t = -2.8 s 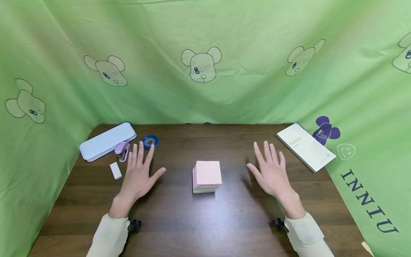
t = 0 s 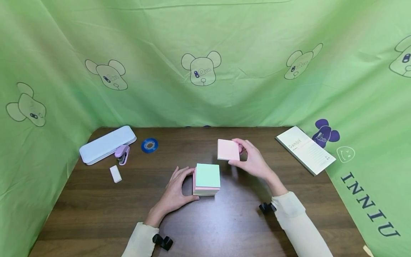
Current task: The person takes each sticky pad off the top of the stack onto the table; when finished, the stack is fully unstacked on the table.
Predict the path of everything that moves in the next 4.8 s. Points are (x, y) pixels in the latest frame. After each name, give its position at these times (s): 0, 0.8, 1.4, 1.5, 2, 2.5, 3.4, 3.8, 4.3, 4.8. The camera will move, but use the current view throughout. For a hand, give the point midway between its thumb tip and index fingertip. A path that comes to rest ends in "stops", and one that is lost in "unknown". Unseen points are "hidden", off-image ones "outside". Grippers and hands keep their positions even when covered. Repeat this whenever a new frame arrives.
pink sticky pad: (228, 150) (231, 148) (229, 141) stops
mint green sticky pad: (207, 175) (207, 175) (207, 175) (207, 175) (207, 175) (207, 175) (207, 175) (207, 175) (209, 174) (228, 157)
right hand: (234, 153) (239, 148) (235, 141) (235, 141) (235, 142) (228, 158) (215, 179) (214, 178) (215, 177) (235, 160)

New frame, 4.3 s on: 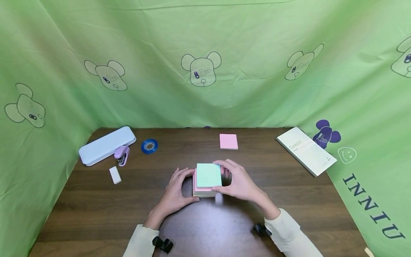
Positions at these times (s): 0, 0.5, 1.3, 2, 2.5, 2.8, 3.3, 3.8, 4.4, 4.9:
mint green sticky pad: (209, 175) (229, 158) (251, 150) (247, 142) (243, 142) stops
right hand: (216, 178) (236, 161) (258, 153) (255, 143) (250, 143) (252, 143) (252, 143) (244, 154) (221, 174) (214, 183)

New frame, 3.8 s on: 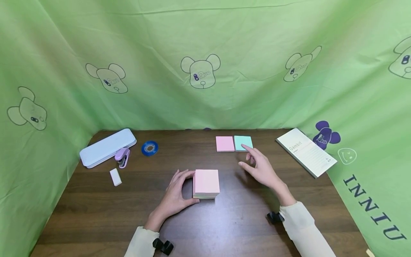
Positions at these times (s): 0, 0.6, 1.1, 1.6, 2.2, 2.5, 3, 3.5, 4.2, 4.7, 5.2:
pale pink sticky pad: (207, 181) (207, 181) (207, 181) (207, 181) (223, 168) (236, 160) (258, 150) (266, 151) (263, 146) stops
right hand: (244, 155) (221, 175) (214, 184) (213, 185) (229, 171) (243, 164) (265, 154) (273, 154) (271, 151) (270, 147) (271, 146)

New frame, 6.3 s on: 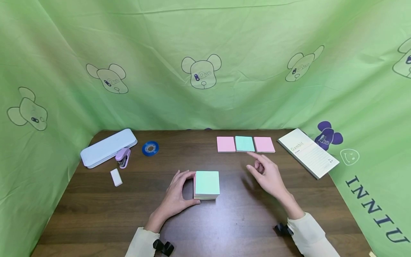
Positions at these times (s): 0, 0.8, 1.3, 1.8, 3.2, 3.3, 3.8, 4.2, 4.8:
mint green sticky pad: (207, 183) (207, 183) (208, 182) (207, 183) (228, 167) stops
right hand: (251, 160) (218, 182) (212, 185) (211, 187) (233, 168) (234, 168) (234, 166) (234, 165) (226, 169)

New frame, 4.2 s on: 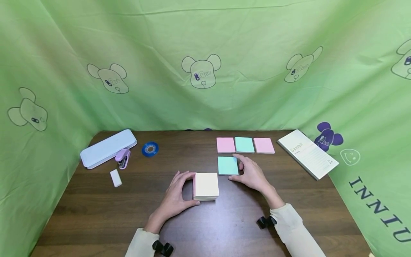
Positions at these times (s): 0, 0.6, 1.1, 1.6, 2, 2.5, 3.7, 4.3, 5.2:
pale yellow sticky pad: (207, 184) (207, 184) (207, 185) (207, 184) (208, 183) (227, 172) (249, 166) stops
right hand: (234, 167) (226, 170) (212, 186) (212, 187) (212, 187) (231, 175) (256, 167) (255, 166) (246, 166)

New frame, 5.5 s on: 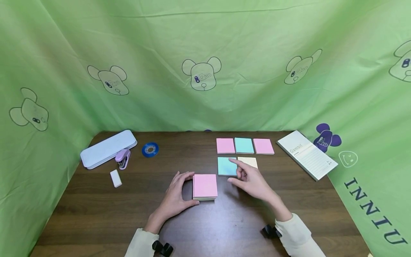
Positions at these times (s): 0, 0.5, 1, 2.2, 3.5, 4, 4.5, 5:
bright pink sticky pad: (205, 186) (205, 185) (205, 186) (238, 173) (269, 167) stops
right hand: (232, 171) (212, 186) (210, 188) (244, 175) (278, 169) (278, 167) (279, 167) (276, 163)

